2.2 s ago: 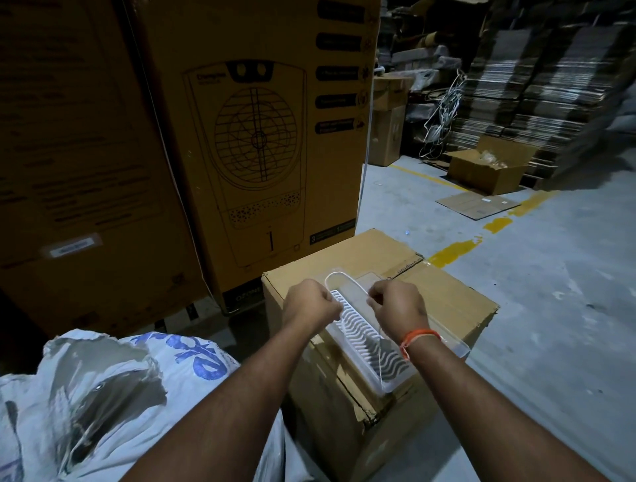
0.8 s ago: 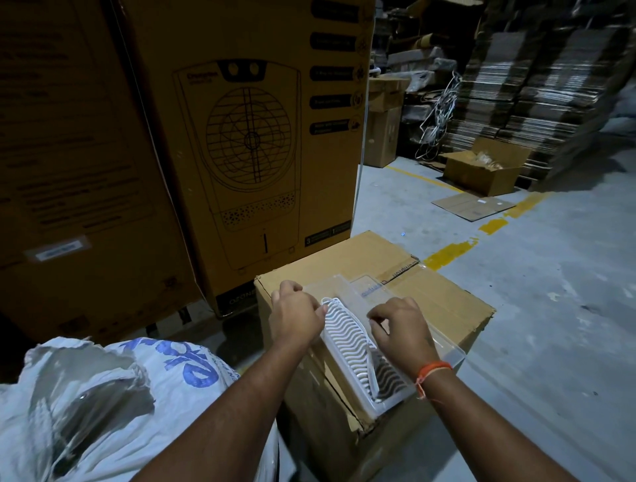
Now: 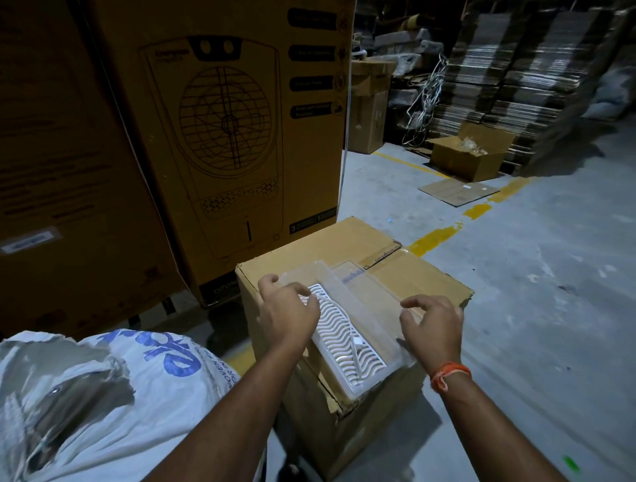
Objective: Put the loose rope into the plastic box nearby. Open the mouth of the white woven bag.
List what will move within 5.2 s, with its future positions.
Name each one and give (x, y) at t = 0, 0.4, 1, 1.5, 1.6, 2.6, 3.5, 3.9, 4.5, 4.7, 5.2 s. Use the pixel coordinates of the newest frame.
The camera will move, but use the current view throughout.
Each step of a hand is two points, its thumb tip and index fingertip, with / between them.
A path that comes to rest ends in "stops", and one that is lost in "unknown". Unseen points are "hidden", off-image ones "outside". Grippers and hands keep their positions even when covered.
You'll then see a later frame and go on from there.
clear plastic lid: (378, 303) (389, 312) (396, 264) (346, 292) (348, 300) (340, 323) (344, 316) (345, 315) (352, 316) (353, 315) (342, 276)
clear plastic box with wavy white insert: (343, 333) (343, 333) (343, 333) (343, 333) (343, 333) (336, 333) (338, 326) (339, 326) (345, 326) (347, 325) (343, 295)
left hand: (312, 292)/(306, 292) (298, 297)/(284, 288) (289, 244)/(290, 249) (279, 253)/(280, 251) (281, 258)/(283, 255) (300, 279)/(307, 268) (298, 282)/(301, 265) (298, 279)/(304, 261) (307, 273)/(312, 256) (310, 269)/(311, 253) (175, 373)/(186, 357)
right hand: (408, 311)/(404, 305) (418, 332)/(430, 325) (445, 296)/(444, 299) (383, 356)/(394, 329) (373, 363)/(395, 332) (319, 388)/(346, 355) (371, 351)/(379, 331) (370, 347)/(384, 328) (350, 354)/(391, 322) (350, 349)/(391, 320) (209, 422)/(218, 381)

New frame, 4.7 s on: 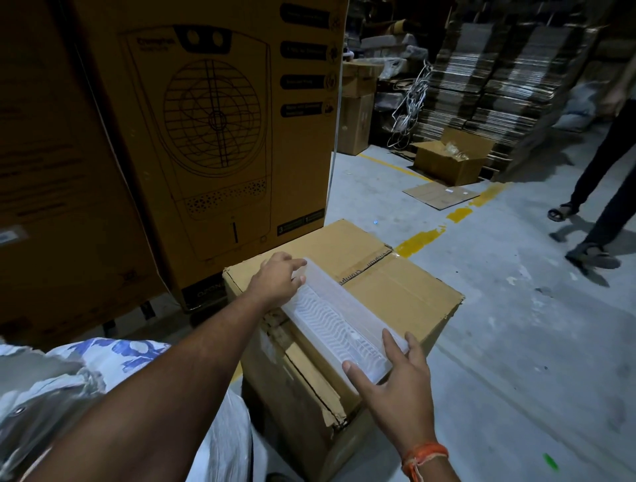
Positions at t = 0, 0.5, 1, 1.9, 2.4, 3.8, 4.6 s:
clear plastic lid: (344, 320) (333, 281) stops
clear plastic box with wavy white insert: (337, 330) (335, 298) stops
white woven bag: (65, 398) (65, 398) outside outside outside outside outside
left hand: (303, 274)/(304, 257) (161, 393)/(173, 374) outside outside outside outside outside
right hand: (348, 360)/(388, 329) (201, 449)/(210, 401) outside (10, 403)/(32, 371) outside outside outside

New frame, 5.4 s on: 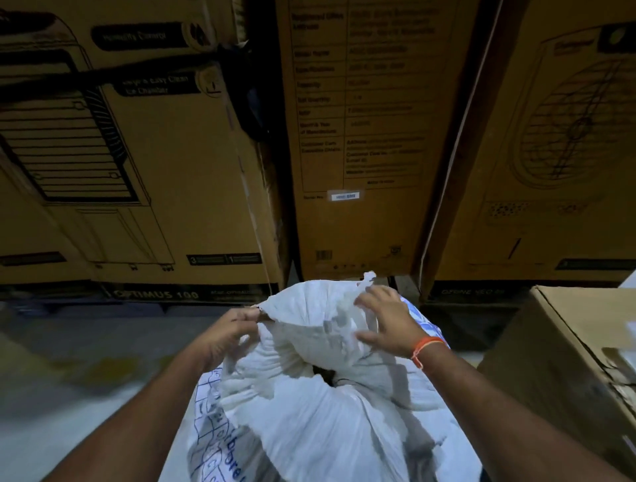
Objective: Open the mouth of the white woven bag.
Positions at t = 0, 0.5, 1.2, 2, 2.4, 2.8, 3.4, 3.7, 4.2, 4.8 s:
white woven bag: (323, 393) (321, 378) (333, 397) (324, 443) (324, 443) (324, 423) (330, 441) (331, 445) (328, 450) (346, 403)
left hand: (256, 340)/(278, 331) (253, 333)/(264, 330) (303, 391)/(297, 332) (202, 366)/(217, 347) (255, 410)/(254, 402) (276, 386)/(273, 375) (250, 369)/(235, 343) (240, 405)/(222, 360) (288, 373)/(293, 333) (349, 338)/(361, 330)
right hand: (353, 335)/(352, 307) (368, 307)/(373, 293) (375, 390)/(371, 360) (476, 427)/(466, 419) (421, 415)/(455, 423) (328, 396)/(352, 352) (393, 452)/(405, 436) outside (414, 442)/(437, 445) (434, 413)/(427, 359)

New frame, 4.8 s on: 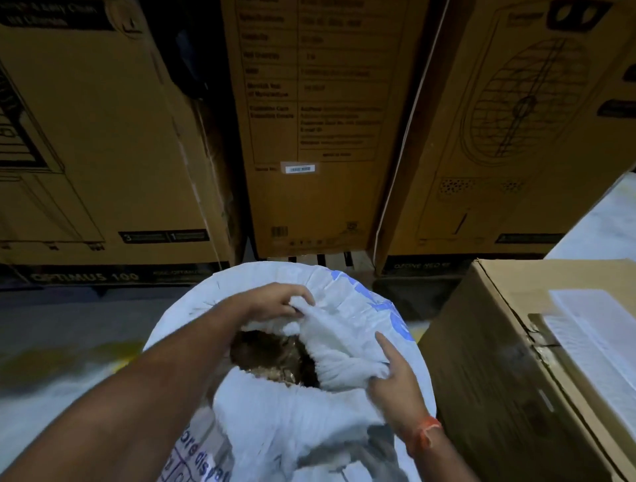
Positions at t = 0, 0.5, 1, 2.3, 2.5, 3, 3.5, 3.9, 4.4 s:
white woven bag: (293, 383) (294, 370) (292, 380) (277, 394) (260, 396) (269, 356) (271, 341) (276, 345) (280, 362)
left hand: (299, 317)/(312, 307) (288, 264)/(292, 265) (257, 269)/(252, 265) (173, 403)/(164, 411) (185, 368)/(170, 344) (225, 313)/(231, 303) (217, 301)/(231, 303) (223, 323)/(235, 317) (234, 364)/(213, 311)
right hand: (379, 385)/(374, 334) (406, 393)/(389, 337) (394, 382)/(402, 367) (388, 450)/(385, 438) (358, 350)/(353, 329) (274, 289)/(271, 292) (288, 281)/(282, 282) (295, 299)/(287, 296) (328, 345)/(317, 305)

